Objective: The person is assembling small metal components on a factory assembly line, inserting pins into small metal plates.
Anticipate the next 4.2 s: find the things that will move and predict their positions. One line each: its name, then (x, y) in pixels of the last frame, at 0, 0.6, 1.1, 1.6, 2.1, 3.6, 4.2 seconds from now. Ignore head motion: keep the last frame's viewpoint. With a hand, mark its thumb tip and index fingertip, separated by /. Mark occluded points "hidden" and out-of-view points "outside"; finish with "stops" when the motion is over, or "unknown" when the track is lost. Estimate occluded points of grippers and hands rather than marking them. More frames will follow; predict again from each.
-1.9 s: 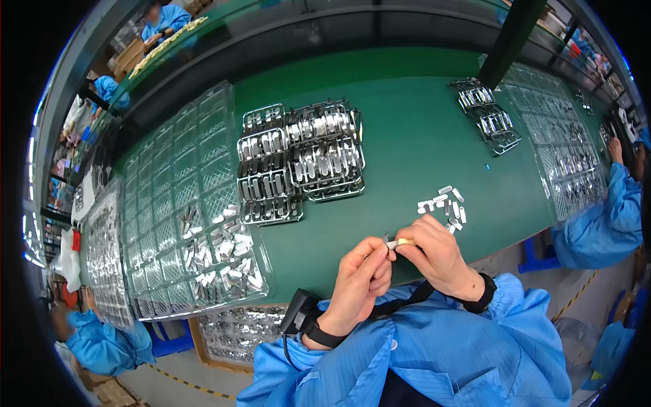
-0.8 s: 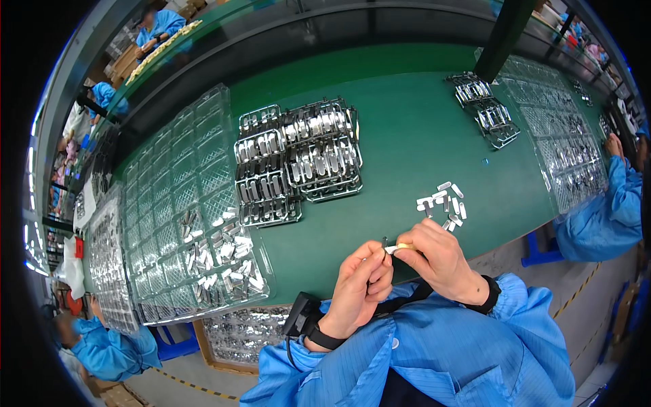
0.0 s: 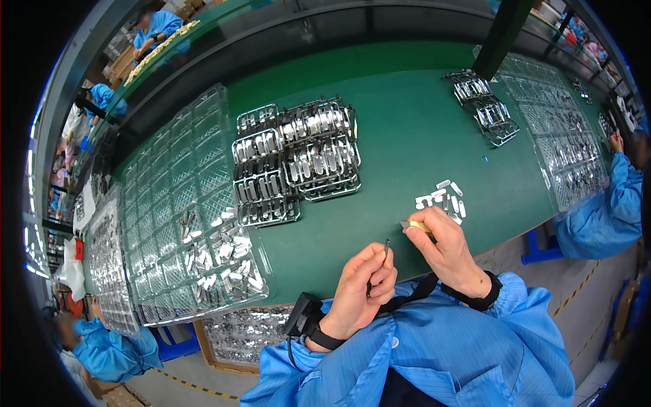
small knife with yellow handle: (415, 224) (412, 235) (458, 200) (447, 201) (442, 232) (410, 236) (400, 243)
small shiny metal plate: (442, 184) (442, 184) hidden hidden hidden (386, 241) (384, 240)
left hand: (382, 252)/(385, 265) (384, 251)/(392, 262) (374, 246)/(385, 268) (385, 253)/(391, 251) (387, 243)/(399, 256) (380, 244)/(390, 256) (375, 243)/(386, 257)
right hand: (409, 231)/(414, 224) (393, 239)/(394, 241) (454, 198)/(452, 190) (454, 187)/(458, 184) (442, 219)/(439, 209) (402, 243)/(405, 230) (394, 252)/(397, 242)

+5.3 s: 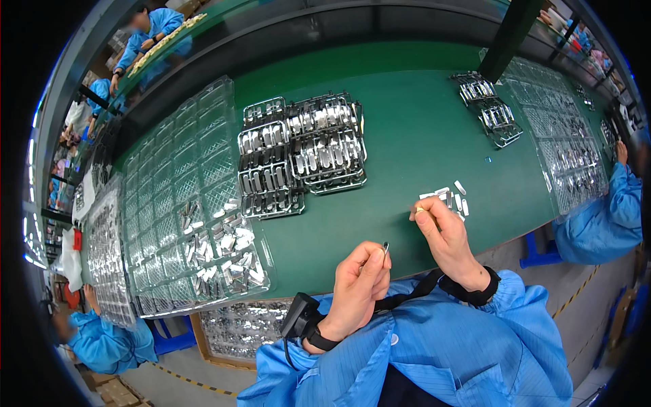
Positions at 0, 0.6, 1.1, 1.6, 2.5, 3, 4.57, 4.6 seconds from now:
small knife with yellow handle: (419, 211) (409, 251) (471, 205) (456, 192) hidden hidden (424, 237) (425, 237)
small shiny metal plate: (460, 187) (460, 187) (460, 187) hidden hidden hidden (396, 238) (396, 238)
left hand: (376, 249)/(384, 265) (383, 247)/(392, 262) (376, 244)/(378, 268) (379, 236)/(390, 251) (391, 224)/(398, 240) (407, 221)/(415, 236) (389, 241)/(396, 254) (389, 242)/(396, 255)
right hand: (415, 216)/(416, 214) (400, 251)/(393, 244) (468, 201)/(470, 193) (466, 194)/(466, 194) (474, 178)/(459, 162) (465, 195)/(452, 174) (401, 236)/(387, 228) (400, 237)/(387, 229)

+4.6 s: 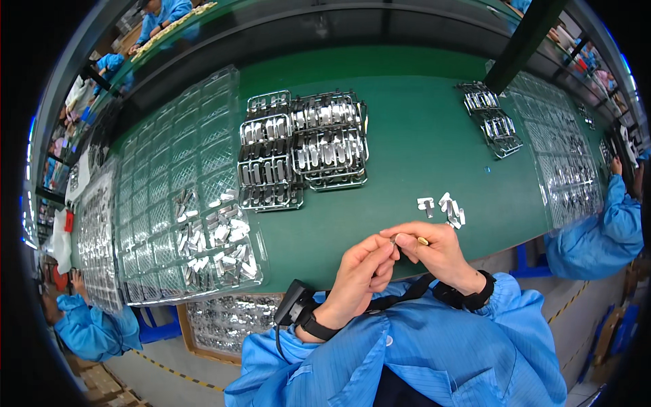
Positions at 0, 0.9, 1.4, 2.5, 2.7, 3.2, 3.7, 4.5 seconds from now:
small knife with yellow handle: (422, 241) (398, 239) (402, 232) (417, 252) (438, 226) (418, 225) (445, 227) (435, 230)
left hand: (386, 243)/(392, 256) (377, 240)/(384, 252) (378, 244)/(385, 258) (377, 244)/(382, 258) (370, 242)/(373, 261) (363, 239)/(366, 255) (387, 237)/(391, 247) (396, 233)/(404, 251)
right hand: (398, 239)/(385, 231) (394, 245)/(398, 237) (405, 232)/(408, 228) (405, 248)/(404, 239) (431, 227)/(436, 220) (431, 222)/(434, 224) (426, 228)/(432, 224) (412, 226)/(410, 224)

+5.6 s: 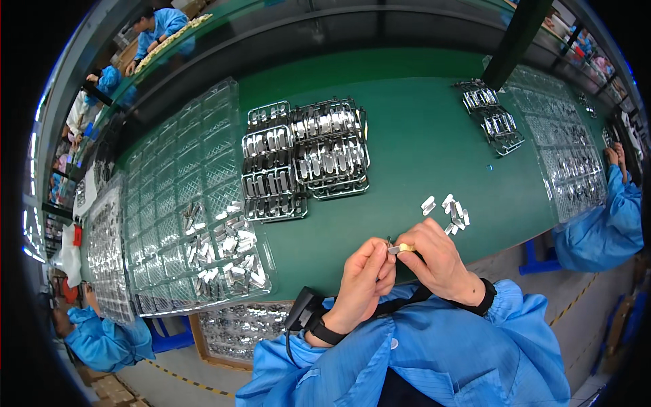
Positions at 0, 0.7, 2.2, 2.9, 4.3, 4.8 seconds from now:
small knife with yellow handle: (405, 247) (402, 245) (435, 231) (429, 220) (410, 249) (407, 249)
small shiny metal plate: (429, 209) (429, 209) (429, 209) hidden (394, 250) (393, 249)
right hand: (400, 254)/(403, 244) (397, 253)/(402, 245) (427, 233)/(427, 220) (439, 209)/(443, 205) (405, 254)/(404, 245) (401, 255)/(405, 249)

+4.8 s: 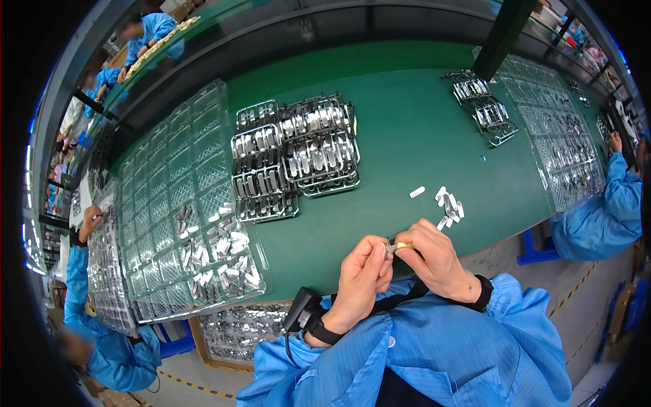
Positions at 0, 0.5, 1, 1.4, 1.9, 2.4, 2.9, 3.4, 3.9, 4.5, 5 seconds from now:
small knife with yellow handle: (402, 245) (401, 247) (415, 214) (410, 243) (422, 219) (419, 206) (431, 237) (426, 237) (422, 247) (413, 234) (400, 245)
small shiny metal plate: (417, 191) (417, 191) (417, 191) (417, 191) (417, 191) (406, 214) (394, 237) (396, 246) (393, 247) (388, 243) (385, 243)
right hand: (396, 252)/(401, 245) (394, 253)/(399, 247) (414, 221)/(417, 219) (391, 250)/(389, 244) (419, 217)/(414, 207) (430, 197)/(432, 194) (412, 245)/(404, 230) (402, 240)/(397, 236) (399, 247)/(389, 236) (402, 241)/(405, 225) (395, 251)/(398, 243)

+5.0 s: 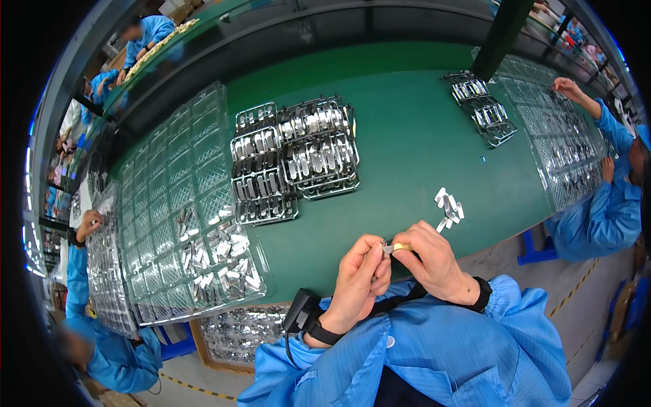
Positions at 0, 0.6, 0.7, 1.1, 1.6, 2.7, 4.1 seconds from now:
small knife with yellow handle: (400, 246) (399, 249) (400, 243) (414, 222) (411, 246) (451, 209) (425, 233)
left hand: (374, 244)/(384, 250) (375, 246)/(384, 256) (375, 250)/(383, 260) (377, 254)/(386, 261) (378, 252)/(385, 264) (381, 243)/(394, 257) (386, 243)/(401, 260)
right hand: (395, 252)/(398, 245) (395, 253)/(398, 248) (403, 240)/(406, 236) (409, 229)/(410, 224) (391, 256)/(391, 248) (444, 202)/(443, 192) (401, 240)/(398, 241)

